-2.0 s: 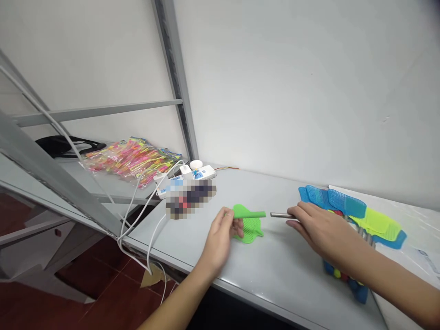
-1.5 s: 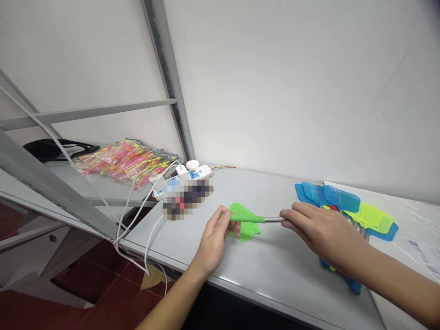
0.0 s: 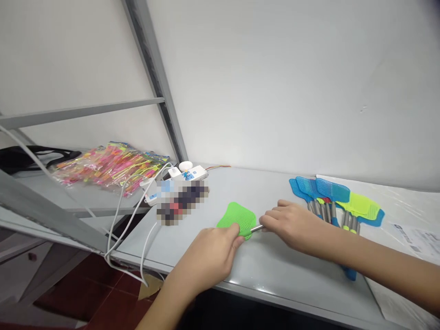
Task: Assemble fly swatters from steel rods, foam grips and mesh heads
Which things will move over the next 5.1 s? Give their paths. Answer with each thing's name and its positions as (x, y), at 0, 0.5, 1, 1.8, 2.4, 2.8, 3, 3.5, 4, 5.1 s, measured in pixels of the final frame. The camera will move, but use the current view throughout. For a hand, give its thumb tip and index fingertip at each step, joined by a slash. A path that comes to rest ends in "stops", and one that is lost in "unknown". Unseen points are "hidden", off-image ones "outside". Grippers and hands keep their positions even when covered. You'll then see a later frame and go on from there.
green foam grip: (245, 236) hidden hidden (255, 248) (268, 251) (269, 254) (269, 253) (269, 251) hidden hidden
telescopic steel rod: (257, 228) (232, 198) (222, 196) (276, 232) (287, 244) (290, 247) (290, 247) (289, 245) (290, 231) (287, 239)
green mesh swatter head: (237, 218) (237, 218) (237, 222) (363, 219) (366, 235) (364, 232) (361, 232) (359, 231) (358, 224) (352, 227)
left hand: (240, 238)/(233, 249) (224, 214)/(223, 227) (218, 210)/(222, 225) (265, 246)/(266, 251) (266, 253)/(266, 257) (263, 253)/(266, 258) (262, 253)/(264, 259) (264, 252)/(265, 257) (271, 241)/(268, 243) (268, 243)/(268, 244)
right hand: (271, 220)/(269, 231) (250, 210)/(247, 178) (234, 236)/(235, 193) (368, 222)/(357, 216) (374, 239)/(379, 219) (372, 239)/(382, 224) (373, 238)/(382, 226) (369, 237)/(379, 226) (365, 229)/(375, 222) (351, 231)/(366, 231)

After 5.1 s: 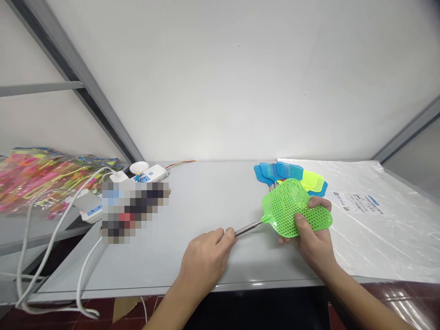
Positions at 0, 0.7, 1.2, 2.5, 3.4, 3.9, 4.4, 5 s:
green foam grip: hidden (222, 241) (225, 242) (167, 249) (148, 260) (158, 255) (164, 259) (145, 276)
telescopic steel rod: (247, 228) (251, 232) (253, 236) (234, 236) (243, 238) (256, 244) (279, 248) (293, 252)
green mesh swatter head: (294, 209) (303, 216) (302, 226) (305, 228) (345, 214) (389, 241) outside outside
left hand: (230, 238)/(230, 238) (230, 239)/(233, 236) (227, 241)/(233, 241) (226, 238)/(227, 233) (228, 243)/(224, 245) (228, 245)/(221, 249) (234, 251)/(226, 258) (227, 263)/(217, 270)
right hand: (296, 211)/(308, 207) (311, 201)/(293, 199) (301, 222)/(291, 227) (308, 220)/(290, 221) (305, 228)/(312, 203) (283, 243)/(278, 245) (325, 247)/(322, 248) (295, 253)/(307, 257)

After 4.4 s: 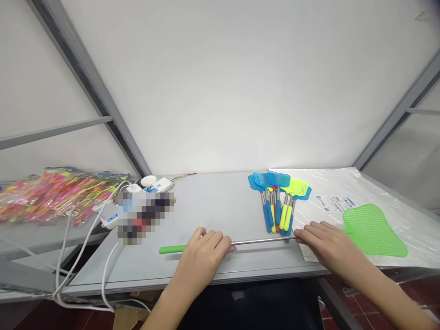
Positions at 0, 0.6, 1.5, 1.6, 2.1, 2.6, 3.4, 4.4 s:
green foam grip: (175, 249) (162, 260) (151, 254) (151, 254) (166, 256) (156, 264) (117, 248) (109, 250)
telescopic steel rod: (265, 240) (273, 241) (286, 232) (287, 231) (309, 231) (313, 235) (283, 228) (281, 236)
green mesh swatter head: (372, 231) (394, 223) (429, 218) (423, 215) (424, 210) (425, 204) (426, 210) outside
left hand: (229, 243)/(223, 250) (223, 251)/(215, 258) (213, 243)/(206, 250) (211, 244)/(204, 249) (228, 246)/(220, 253) (217, 255)/(208, 259) (172, 242)/(169, 246) (159, 244)/(159, 245)
right hand: (300, 238)/(299, 240) (276, 242)/(286, 246) (275, 236)/(282, 239) (276, 234)/(280, 235) (256, 242)/(266, 247) (272, 243)/(276, 242) (282, 232)/(291, 234) (316, 238)/(325, 241)

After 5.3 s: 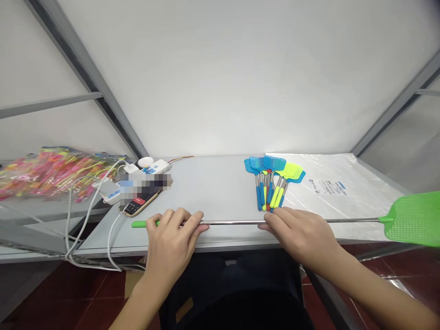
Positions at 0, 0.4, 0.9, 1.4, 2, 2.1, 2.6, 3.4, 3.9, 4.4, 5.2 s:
green foam grip: (146, 224) (113, 228) (127, 238) (157, 245) (200, 226) (211, 227) (179, 224) (174, 223) (204, 226) (215, 191) (246, 201)
telescopic steel rod: (265, 222) (253, 223) (277, 223) (276, 231) (284, 214) (290, 217) (251, 213) (225, 212) (235, 220) (230, 175) (266, 177)
green mesh swatter head: (416, 219) (412, 214) (418, 216) (400, 221) (382, 203) (382, 204) (338, 197) (279, 199) (275, 210) (257, 146) (268, 159)
left hand: (202, 222)/(201, 218) (175, 224)/(173, 226) (186, 229)/(185, 228) (224, 239)/(216, 239) (189, 226)/(188, 235) (197, 227)/(195, 238) (161, 224)/(165, 232) (157, 225)/(160, 235) (192, 225)/(191, 237) (217, 195)/(211, 208) (269, 190)/(264, 188)
right hand: (264, 225)/(272, 228) (270, 224)/(275, 227) (290, 224)/(290, 224) (267, 233)/(266, 239) (261, 218)/(262, 221) (258, 221)/(259, 224) (266, 212)/(273, 215) (277, 207)/(288, 170) (268, 200)/(276, 196) (302, 178)/(306, 163) (274, 193)/(276, 186)

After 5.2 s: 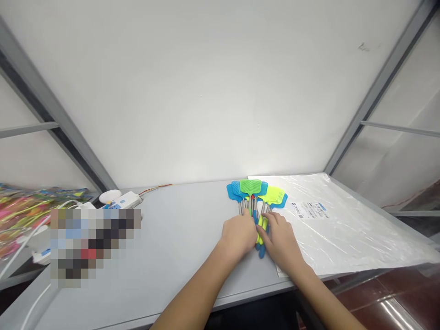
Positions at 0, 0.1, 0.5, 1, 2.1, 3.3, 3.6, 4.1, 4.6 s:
green foam grip: (230, 239) (234, 240) (249, 242) hidden hidden hidden (217, 190) (231, 190) (244, 202)
telescopic steel rod: (250, 207) (251, 205) (248, 210) (193, 216) hidden (199, 195) (199, 195) (211, 197) (226, 214)
green mesh swatter head: (250, 187) (251, 187) (244, 187) (185, 197) (174, 200) (172, 202) (169, 203) (172, 209) (200, 245)
bunch of blue and yellow fly swatters: (256, 209) (257, 209) (253, 208) (195, 216) (201, 194) (197, 195) stops
left hand: (254, 223)/(249, 219) (254, 214)/(249, 217) (253, 213)/(245, 201) (210, 239)/(203, 220) (225, 199)/(214, 188) (216, 223)/(218, 215) (195, 203)/(195, 195) (201, 201)/(201, 202) (218, 225)/(215, 219)
right hand: (259, 226)/(261, 216) (261, 224)/(263, 214) (251, 232)/(255, 215) (202, 248)/(200, 223) (230, 213)/(226, 197) (230, 222)/(222, 207) (229, 220)/(223, 207) (229, 212)/(227, 196) (240, 186)/(242, 198)

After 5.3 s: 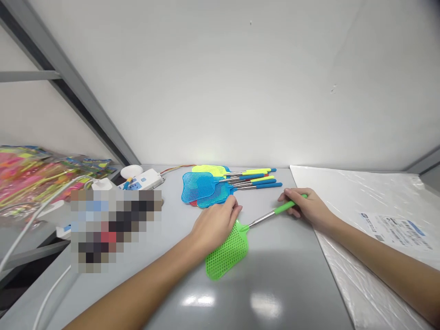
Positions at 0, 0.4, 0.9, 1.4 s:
green foam grip: (289, 204) (309, 210) (312, 212) (318, 216)
telescopic steel rod: (262, 219) (264, 228) (268, 224) (271, 228)
green mesh swatter head: (227, 251) (229, 254) (241, 234) (249, 242)
left hand: (239, 208)/(235, 213) (242, 210)/(239, 213) (265, 255)/(257, 224) (263, 254)/(263, 228)
right hand: (285, 189)/(280, 203) (269, 230)/(270, 222) (268, 229)/(265, 225) (276, 231)/(265, 228)

